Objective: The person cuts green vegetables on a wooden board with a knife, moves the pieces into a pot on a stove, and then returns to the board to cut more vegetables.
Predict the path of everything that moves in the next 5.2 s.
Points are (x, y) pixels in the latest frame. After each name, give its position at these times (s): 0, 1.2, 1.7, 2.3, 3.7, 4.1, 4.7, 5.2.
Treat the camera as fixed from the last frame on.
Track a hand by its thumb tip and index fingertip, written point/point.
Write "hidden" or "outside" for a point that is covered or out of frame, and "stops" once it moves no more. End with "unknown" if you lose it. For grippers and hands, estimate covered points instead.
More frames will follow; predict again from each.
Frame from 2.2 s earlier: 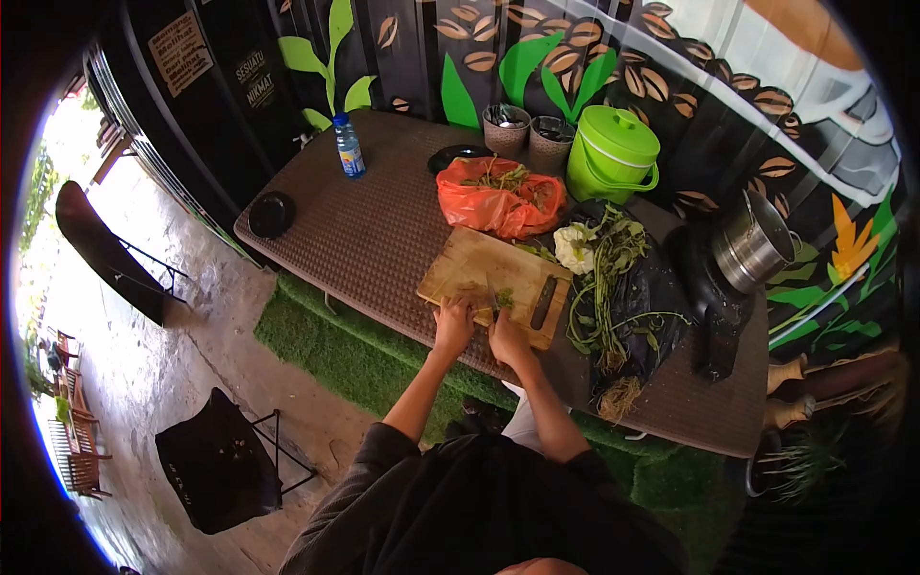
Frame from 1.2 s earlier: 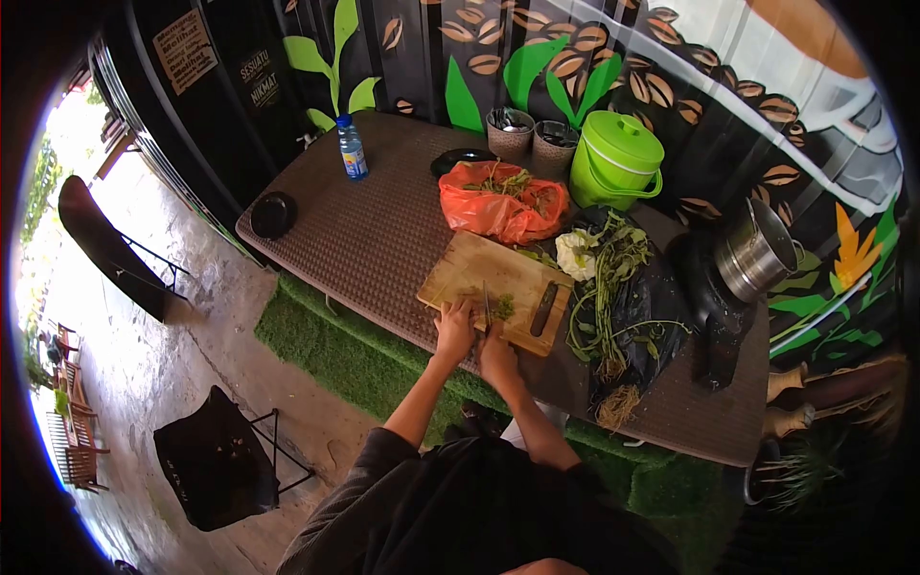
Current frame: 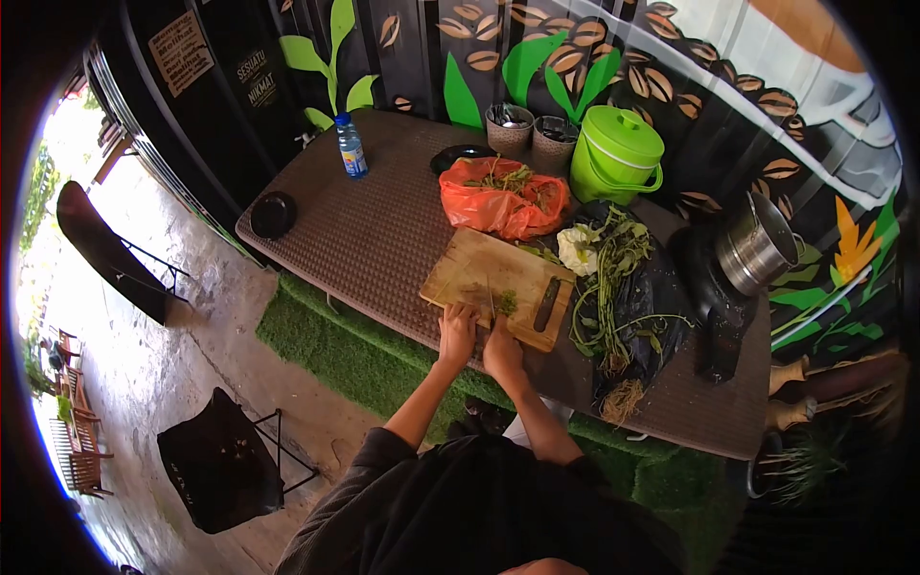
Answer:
left hand: (473, 312)/(474, 310) (478, 304)/(475, 296) (473, 285)/(472, 276) (458, 274)/(459, 272) (486, 309)/(486, 305) (487, 309)/(485, 305) (483, 308)/(482, 292) (481, 306)/(478, 293)

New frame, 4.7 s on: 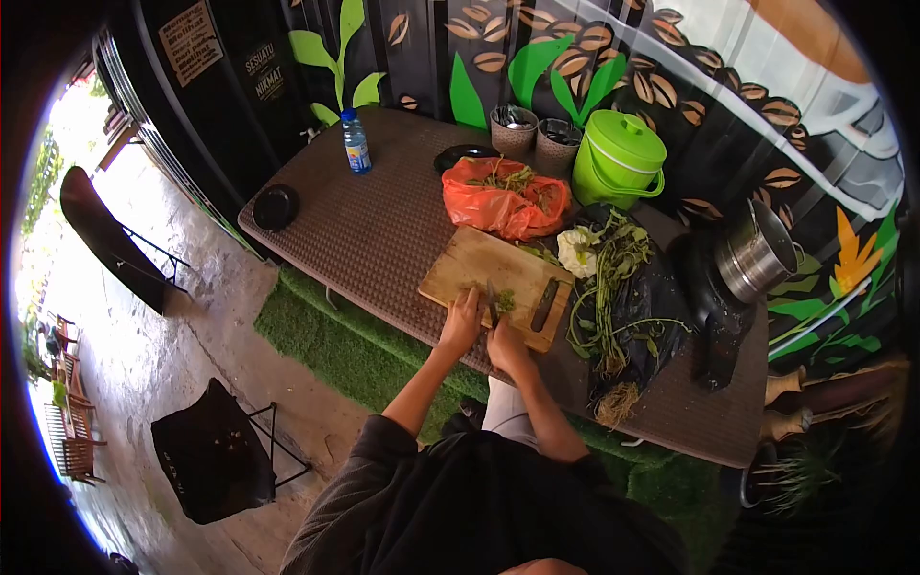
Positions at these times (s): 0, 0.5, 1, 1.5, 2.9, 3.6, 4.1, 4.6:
left hand: (481, 306)/(480, 290) (479, 303)/(476, 291) (473, 311)/(470, 301) (468, 309)/(467, 304) (476, 305)/(474, 299) (476, 305)/(476, 298) (470, 314)/(470, 306) (477, 305)/(477, 301)

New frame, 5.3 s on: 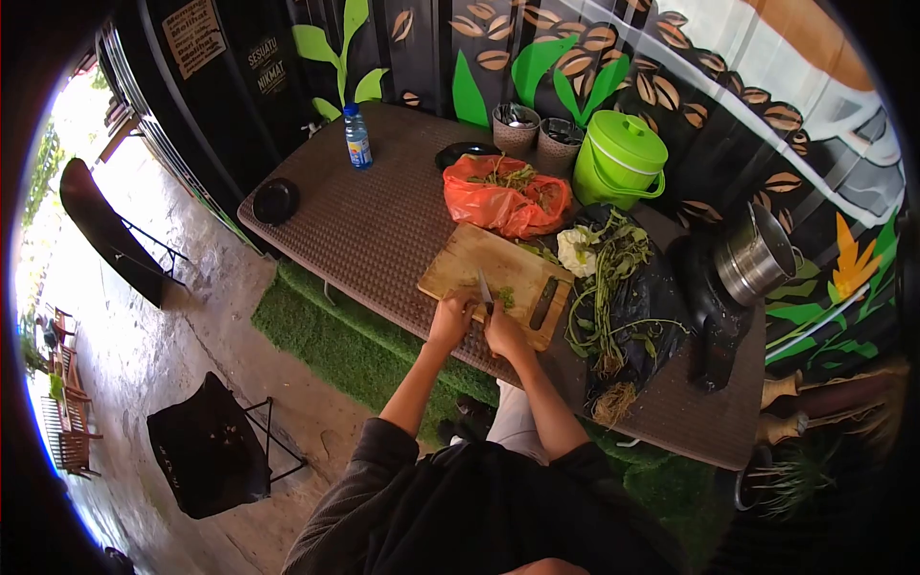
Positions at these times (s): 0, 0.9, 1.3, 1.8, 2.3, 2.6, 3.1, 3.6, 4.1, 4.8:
right hand: (486, 318)/(494, 315) (478, 318)/(488, 307) (477, 334)/(492, 312) (478, 318)/(490, 307) (472, 321)/(484, 311) (488, 321)/(499, 312) (483, 321)/(494, 315) (482, 312)/(491, 308) (481, 321)/(494, 307) (476, 320)/(489, 308)

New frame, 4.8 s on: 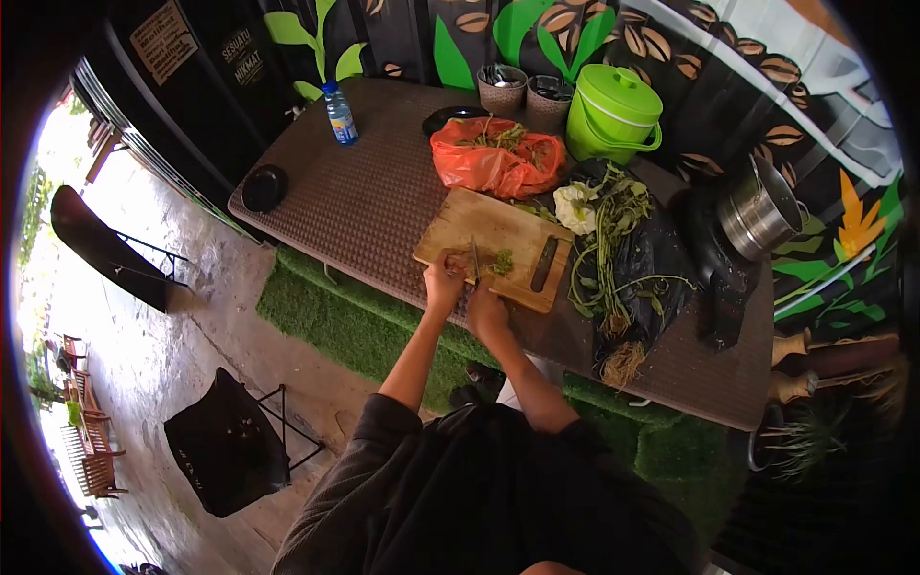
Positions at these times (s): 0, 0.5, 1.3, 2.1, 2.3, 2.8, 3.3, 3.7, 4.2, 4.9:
kitchen knife with black handle: (476, 263) (475, 258) (472, 267) (498, 258) (509, 258) (510, 255) (503, 249) (515, 260) (532, 272) (519, 268)
left hand: (466, 265)/(460, 249) (462, 261)/(459, 247) (466, 267)/(460, 252) (471, 247)/(466, 244) (488, 240)/(485, 238) (491, 240)/(475, 232) (511, 242)/(487, 204) (491, 226)/(478, 221) (488, 247)/(488, 244) (480, 268)/(475, 250)
right hand: (475, 286)/(488, 273) (474, 283)/(486, 271) (470, 293)/(484, 276) (503, 265)/(498, 273) (517, 267)/(510, 278) (519, 276)/(529, 263) (517, 272)/(526, 261) (525, 280)/(537, 276) (544, 288)/(549, 290) (522, 288)/(530, 298)

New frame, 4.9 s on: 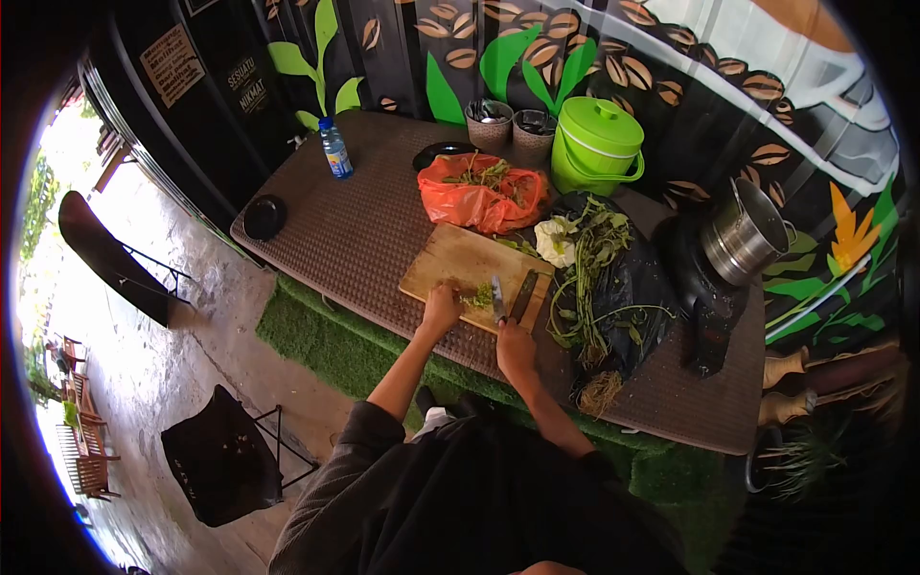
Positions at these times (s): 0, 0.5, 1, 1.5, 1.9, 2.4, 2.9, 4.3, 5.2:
kitchen knife with black handle: (497, 300) (480, 295) (477, 283) (480, 262) (561, 208) (772, 204) (778, 235) (787, 234) (785, 233)
chopped green vegetable pieces: (479, 298) (474, 294) (476, 288) (476, 258) (554, 202) (767, 187) (772, 231) stops
left hand: (460, 300)/(456, 283) (471, 298)/(475, 271) (470, 288)/(474, 272) (467, 256)/(473, 244) (546, 204)/(545, 186) (761, 188)/(763, 175) (759, 209)/(764, 210) (762, 208)/(768, 207) (773, 214)/(768, 208)
right hand: (499, 320)/(508, 329) (484, 311)/(496, 320) (485, 302)/(495, 321) (490, 271)/(498, 297) (576, 216)/(580, 250) (781, 202)/(775, 224) (782, 250)/(788, 251) (795, 248)/(799, 258) (789, 241)/(788, 256)

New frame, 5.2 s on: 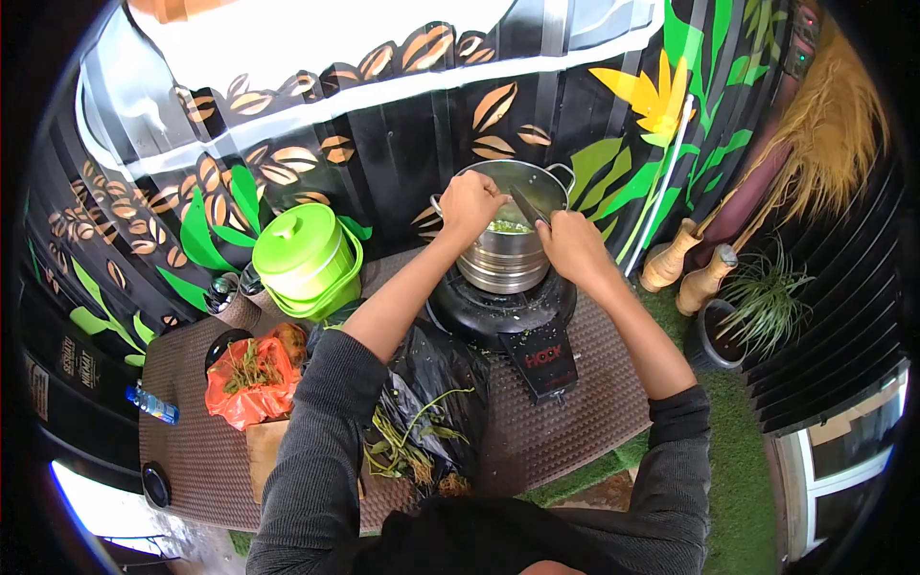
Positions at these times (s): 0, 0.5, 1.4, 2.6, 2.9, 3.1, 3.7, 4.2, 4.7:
kitchen knife with black handle: (529, 211) (535, 208) (551, 204) (534, 207) (520, 219) (538, 203) (530, 213) (530, 197) (517, 234)
left hand: (504, 197)/(493, 194) (492, 184)/(494, 171) (498, 199)/(513, 186) (491, 175)/(481, 177) (498, 177)/(493, 172) (492, 185)/(490, 175) (484, 197)/(489, 180) (497, 191)/(495, 166) (328, 287)/(338, 278)
right hand: (541, 218)/(555, 232) (553, 218)/(570, 228) (560, 215)/(573, 231) (558, 226)/(563, 255) (546, 238)/(563, 252) (554, 228)/(566, 243) (554, 237)/(565, 248) (547, 223)/(554, 238) (537, 261)/(539, 280)

